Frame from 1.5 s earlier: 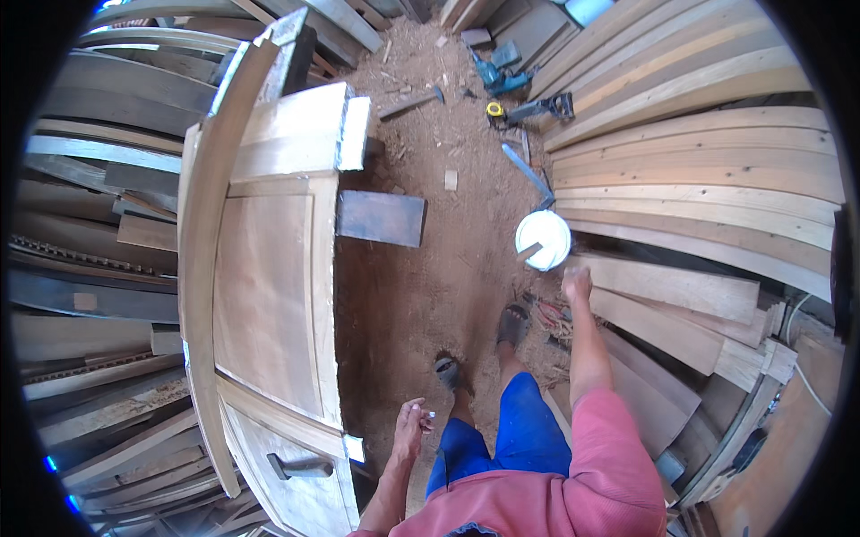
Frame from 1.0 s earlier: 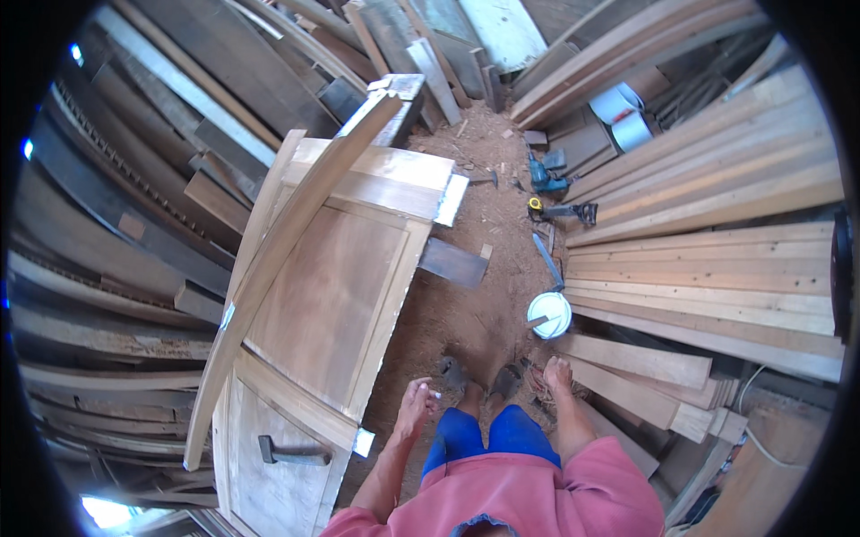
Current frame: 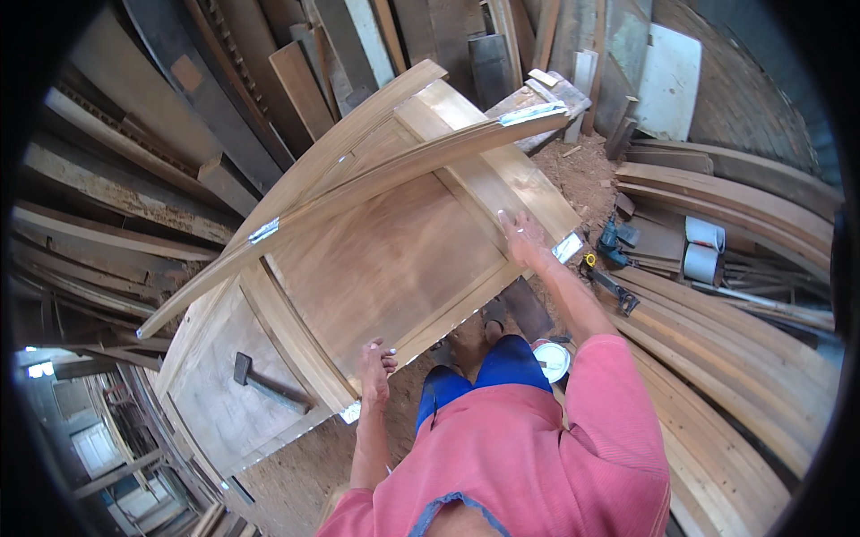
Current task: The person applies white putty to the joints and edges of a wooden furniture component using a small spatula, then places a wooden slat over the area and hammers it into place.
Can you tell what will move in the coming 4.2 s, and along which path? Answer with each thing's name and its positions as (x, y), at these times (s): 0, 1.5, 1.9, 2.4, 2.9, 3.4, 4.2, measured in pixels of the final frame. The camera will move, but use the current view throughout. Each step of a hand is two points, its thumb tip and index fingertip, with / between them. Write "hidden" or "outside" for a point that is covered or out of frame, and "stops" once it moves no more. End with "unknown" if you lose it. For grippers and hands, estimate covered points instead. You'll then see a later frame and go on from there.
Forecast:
long wooden slat with mortises: (282, 231) (254, 241) (237, 302) (243, 322) (262, 337) (305, 387) (355, 470)
left hand: (373, 344)/(382, 339) (331, 369)/(340, 361) (279, 333)/(297, 322) (244, 318)/(262, 294) (277, 327)/(287, 307) (302, 394)/(314, 372) (367, 471)/(365, 447)
right hand: (518, 239)/(506, 212) (378, 187)/(372, 162) (372, 270)/(368, 241) (370, 328)/(368, 297) (456, 344)/(440, 313) (499, 358)/(482, 333) (489, 397)/(478, 376)

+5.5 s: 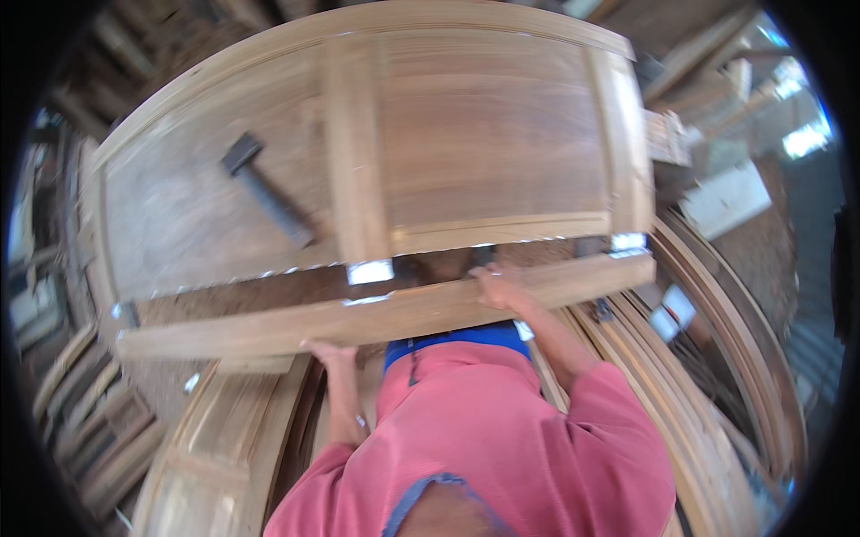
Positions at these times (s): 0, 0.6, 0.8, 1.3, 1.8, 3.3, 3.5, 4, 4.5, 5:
long wooden slat with mortises: (356, 320) (338, 317) (328, 318) (256, 324) (219, 332) (315, 323) (315, 324) (301, 328) (294, 327) (262, 331)
left hand: (301, 342)/(321, 324) (299, 338)/(315, 326) (283, 345)/(301, 335) (208, 351)/(217, 348) (205, 346)/(210, 342) (199, 351)/(206, 347) (200, 350)/(207, 347) (198, 351)/(206, 347) (203, 353)/(211, 350) (207, 349)/(215, 347)
right hand: (484, 297)/(479, 271) (405, 242)/(415, 241) (357, 265)/(365, 263) (209, 276)/(195, 269) (162, 280)/(158, 283) (336, 287)/(351, 260) (324, 289)/(331, 266) (387, 311)/(381, 286) (377, 308)/(375, 290) (296, 245)/(298, 218)

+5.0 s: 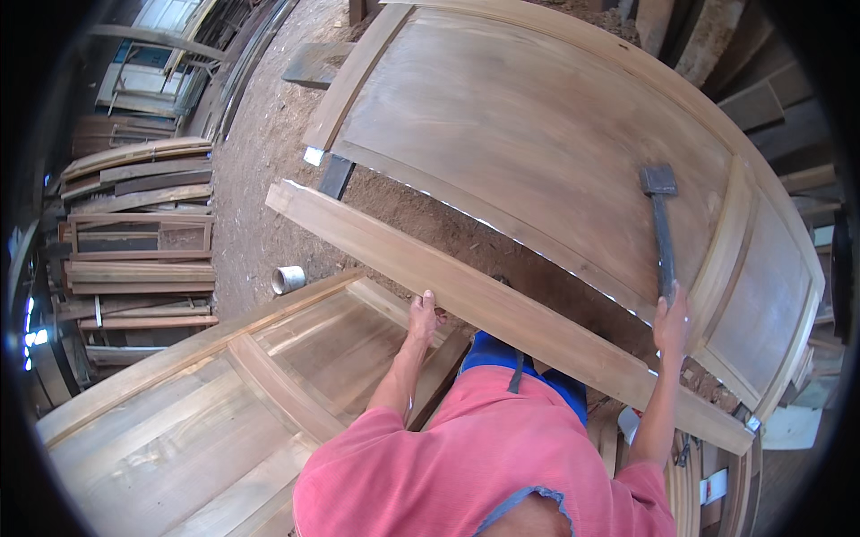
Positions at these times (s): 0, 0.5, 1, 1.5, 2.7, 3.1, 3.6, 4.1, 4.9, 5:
long wooden slat with mortises: (517, 322) (508, 307) (501, 289) (512, 287) (489, 304) (486, 307) (486, 307) (530, 314) (612, 356) (612, 356)
dark hammer: (662, 226) (662, 226) (662, 226) (662, 226) (662, 226) (662, 226) (662, 226) (662, 226) (645, 222) (638, 234)
left hand: (429, 290)/(435, 292) (440, 291)/(445, 295) (435, 268)/(436, 264) (430, 255)/(432, 250) (322, 118)/(328, 125) (332, 120)/(343, 133) (330, 116)/(341, 127) (333, 98)/(343, 101) (491, 235)/(510, 254) (500, 249)/(517, 271)
right hand: (664, 303)/(679, 284) (666, 263)/(685, 243) (664, 261)/(681, 239) (662, 255)/(678, 229) (553, 329)/(544, 325) (550, 325)/(546, 316) (553, 325)/(550, 316) (560, 307)/(560, 327) (629, 243)/(634, 252) (624, 243)/(624, 252)

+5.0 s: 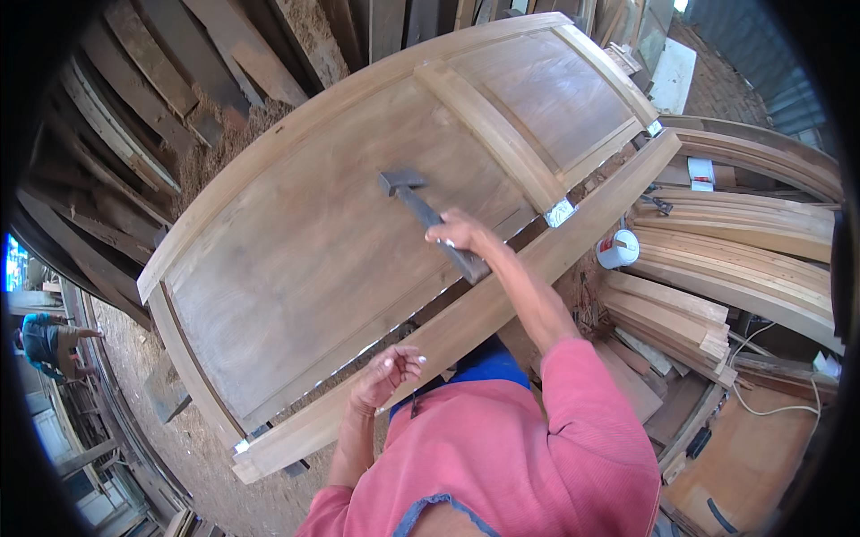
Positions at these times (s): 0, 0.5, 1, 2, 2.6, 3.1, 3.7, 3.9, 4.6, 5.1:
dark hammer: (429, 219) (604, 202) (645, 251) (635, 260) (621, 246) (622, 245) (624, 260) (618, 251) (635, 261) (624, 238)
left hand: (384, 363)/(412, 352) (474, 352)/(489, 360) (474, 319)/(477, 316) (495, 317)/(493, 316) (497, 313)/(493, 312) (503, 316)/(498, 314) (508, 319)/(502, 316) (508, 319)/(502, 315) (508, 317)/(501, 312) (512, 308)/(505, 302)
right hand: (431, 236)/(441, 237) (584, 247)/(587, 233) (652, 231)/(647, 236) (638, 245)/(628, 248) (627, 231)/(618, 236) (626, 229)/(618, 234) (629, 247)/(620, 251) (623, 237)/(615, 242) (636, 245)/(631, 251) (625, 222)/(620, 230)

